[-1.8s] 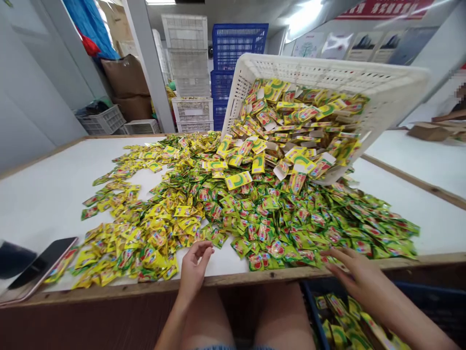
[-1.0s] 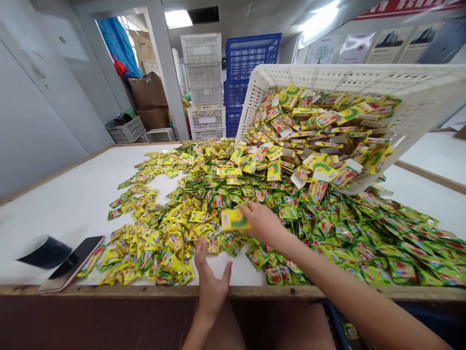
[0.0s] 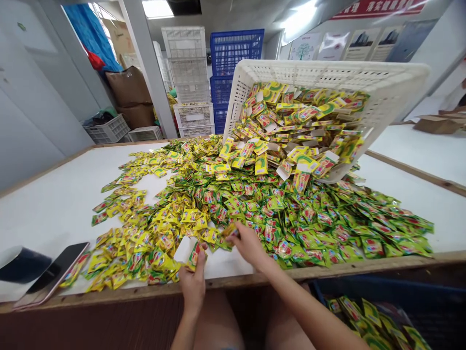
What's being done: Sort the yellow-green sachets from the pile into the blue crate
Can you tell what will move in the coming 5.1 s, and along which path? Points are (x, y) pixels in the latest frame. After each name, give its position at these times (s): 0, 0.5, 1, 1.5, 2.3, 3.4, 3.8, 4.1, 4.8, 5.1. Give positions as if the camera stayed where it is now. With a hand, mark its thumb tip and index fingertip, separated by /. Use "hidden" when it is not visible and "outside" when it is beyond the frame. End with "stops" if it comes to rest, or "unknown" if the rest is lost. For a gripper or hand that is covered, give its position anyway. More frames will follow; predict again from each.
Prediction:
small yellow-green carton: (191, 253) (198, 252) (203, 252) (220, 252) (218, 249) (225, 260) (226, 263) (226, 261) (232, 257) hidden
bunch of yellow sachets: (229, 231) (236, 226) (229, 236) (224, 230) (220, 235) hidden hidden hidden hidden hidden
left hand: (204, 252)/(204, 246) (210, 253)/(208, 244) (215, 256)/(215, 248) (232, 253)/(233, 259) (228, 254)/(230, 258) (222, 250)/(221, 247) (222, 251)/(224, 249) (222, 247)/(223, 245) (223, 254)/(221, 240) (221, 250)/(223, 244)
right hand: (228, 237)/(230, 235) (232, 228)/(234, 227) (225, 238)/(225, 231) (229, 232)/(223, 230) (220, 242)/(222, 245) (231, 248)/(227, 249) (229, 250)/(225, 250) (229, 244)/(227, 246) (244, 248)/(239, 249) (357, 258)/(364, 262)

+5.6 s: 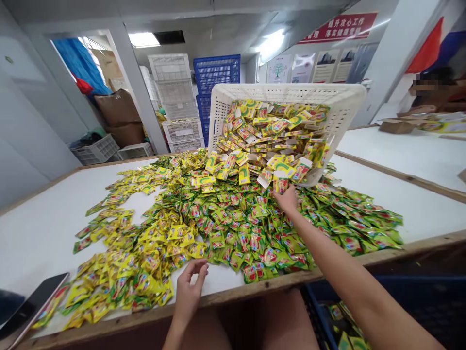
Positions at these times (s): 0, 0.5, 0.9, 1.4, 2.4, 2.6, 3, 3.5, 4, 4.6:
small yellow-green carton: (280, 184) (182, 281) (178, 281) (185, 274) (183, 271) (187, 271) (188, 271) (189, 268) (200, 260) (197, 261)
bunch of yellow sachets: hidden hidden hidden (222, 245) (214, 243) (207, 244) (208, 247) (212, 244) (203, 242) (199, 248)
left hand: (206, 268)/(206, 261) (190, 271)/(187, 260) (188, 270)/(184, 265) (199, 270)/(197, 260) (196, 266)/(196, 258) (200, 269)/(200, 258) (200, 269)/(201, 258) (201, 268)/(203, 258) (214, 264)/(215, 262) (212, 264)/(211, 264)
right hand: (273, 190)/(291, 184) (204, 265)/(199, 260) (194, 261)/(194, 251) (223, 249)/(230, 248) (213, 244)/(218, 245) (209, 246)/(213, 244) (207, 250)/(211, 248) (210, 246)/(212, 246) (208, 247)/(204, 247) (199, 255)/(202, 251)

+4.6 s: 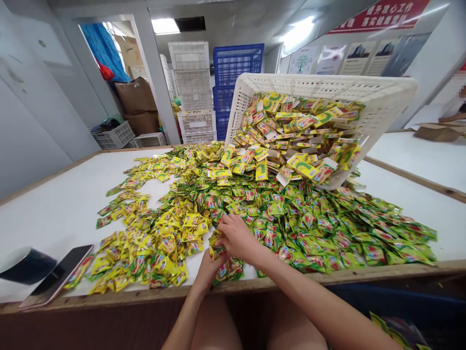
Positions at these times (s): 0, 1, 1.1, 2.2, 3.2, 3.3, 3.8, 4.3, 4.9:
small yellow-green carton: (216, 248) (217, 251) (216, 251) (220, 252) (224, 257) (225, 258) stops
left hand: (229, 254)/(228, 253) (230, 254)/(229, 250) (230, 255)/(227, 249) (229, 255)/(225, 246) (227, 252)/(215, 237) (225, 252)/(213, 238) (223, 253)/(222, 250) (224, 252)/(224, 250) (223, 252)/(223, 245)
right hand: (218, 243)/(221, 240) (223, 244)/(221, 237) (221, 247)/(219, 241) (219, 246)/(222, 246) (233, 253)/(233, 245) (233, 254)/(233, 245) (233, 246)/(229, 249) (231, 250)/(227, 249) (231, 248)/(227, 244)

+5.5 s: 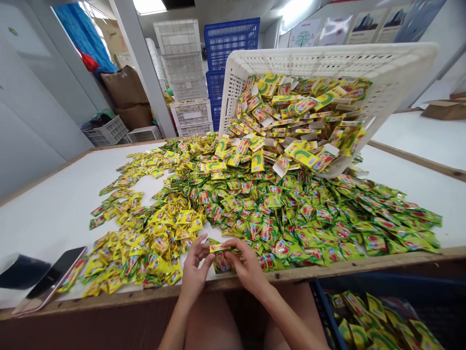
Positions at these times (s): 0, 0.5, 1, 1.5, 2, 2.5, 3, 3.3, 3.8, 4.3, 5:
small yellow-green carton: hidden hidden (262, 174) (181, 256) (179, 253) (186, 252) (179, 256) (183, 252) (205, 251) (206, 255) (212, 262)
left hand: (212, 252)/(210, 238) (213, 250)/(213, 243) (216, 256)/(201, 237) (191, 251)/(190, 244) (191, 247)/(189, 241) (200, 249)/(195, 241) (193, 249)/(187, 241) (195, 248)/(190, 239) (218, 251)/(217, 250) (218, 254)/(219, 250) (212, 252)/(207, 245)
right hand: (232, 252)/(227, 248) (339, 247)/(330, 231) (261, 193)/(262, 178) (204, 227)/(209, 237) (216, 238)/(221, 242) (207, 238)/(209, 237) (210, 256)/(201, 242) (212, 248)/(210, 236) (208, 232)/(209, 231) (203, 244)/(207, 242) (218, 247)/(217, 246)

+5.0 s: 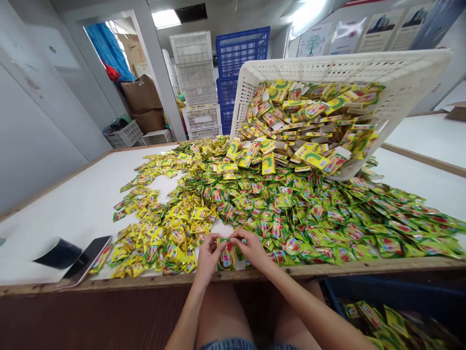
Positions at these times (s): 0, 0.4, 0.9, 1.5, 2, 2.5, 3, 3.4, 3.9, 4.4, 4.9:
small yellow-green carton: (226, 253) (225, 253) (225, 252) (322, 287) hidden hidden hidden hidden hidden hidden hidden
small yellow-green carton: (268, 164) (268, 164) (268, 164) (268, 164) (270, 163) (206, 235) (191, 245) (200, 243) (200, 245) (202, 245) (205, 245)
bunch of yellow sachets: hidden hidden hidden hidden hidden hidden hidden (216, 230) (238, 213) (245, 194) (242, 199)
left hand: (226, 244)/(221, 238) (222, 243)/(221, 237) (223, 239)/(223, 237) (213, 242)/(216, 236) (222, 247)/(222, 242) (214, 240)/(207, 229) (202, 243)/(194, 239) (209, 243)/(202, 239) (210, 246)/(203, 241) (211, 247)/(205, 241) (214, 248)/(209, 240)
right hand: (231, 239)/(230, 239) (228, 239)/(225, 237) (227, 236)/(225, 239) (306, 261)/(301, 268) (271, 174)/(272, 171) (226, 264)/(217, 256) (203, 221)/(196, 212) (217, 231)/(218, 230) (241, 212)/(242, 210) (249, 192)/(245, 191) (239, 201)/(246, 200)

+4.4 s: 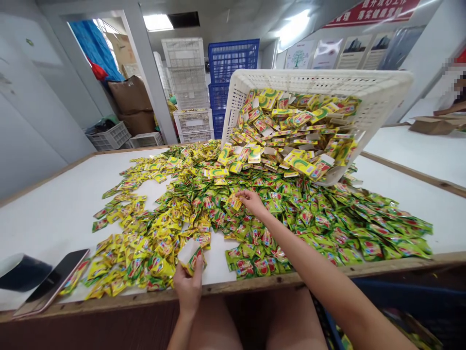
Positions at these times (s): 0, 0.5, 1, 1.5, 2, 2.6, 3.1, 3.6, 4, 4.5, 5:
small yellow-green carton: (191, 257) (194, 257) (219, 253) (222, 254) (223, 254) (223, 255) (224, 259) (223, 260) (225, 261) stops
bunch of yellow sachets: (236, 200) (233, 206) (224, 229) (223, 237) (226, 239) hidden hidden hidden hidden hidden hidden
left hand: (200, 259)/(194, 253) (204, 259)/(198, 251) (229, 254)/(224, 245) (232, 256)/(230, 249) (232, 258)/(229, 245) (231, 257)/(229, 249) (227, 253)/(220, 240) (221, 255)/(219, 253) (221, 253)/(220, 248) (221, 249)/(220, 248) (220, 256)/(222, 253)
right hand: (240, 198)/(236, 197) (230, 208)/(237, 207) (226, 231)/(225, 229) (231, 237)/(228, 238) (231, 239)/(228, 239) (223, 251)/(225, 256) (229, 248)/(227, 248) (230, 252)/(228, 247) (229, 251)/(225, 245) (225, 247)/(224, 250) (225, 255)/(223, 254)

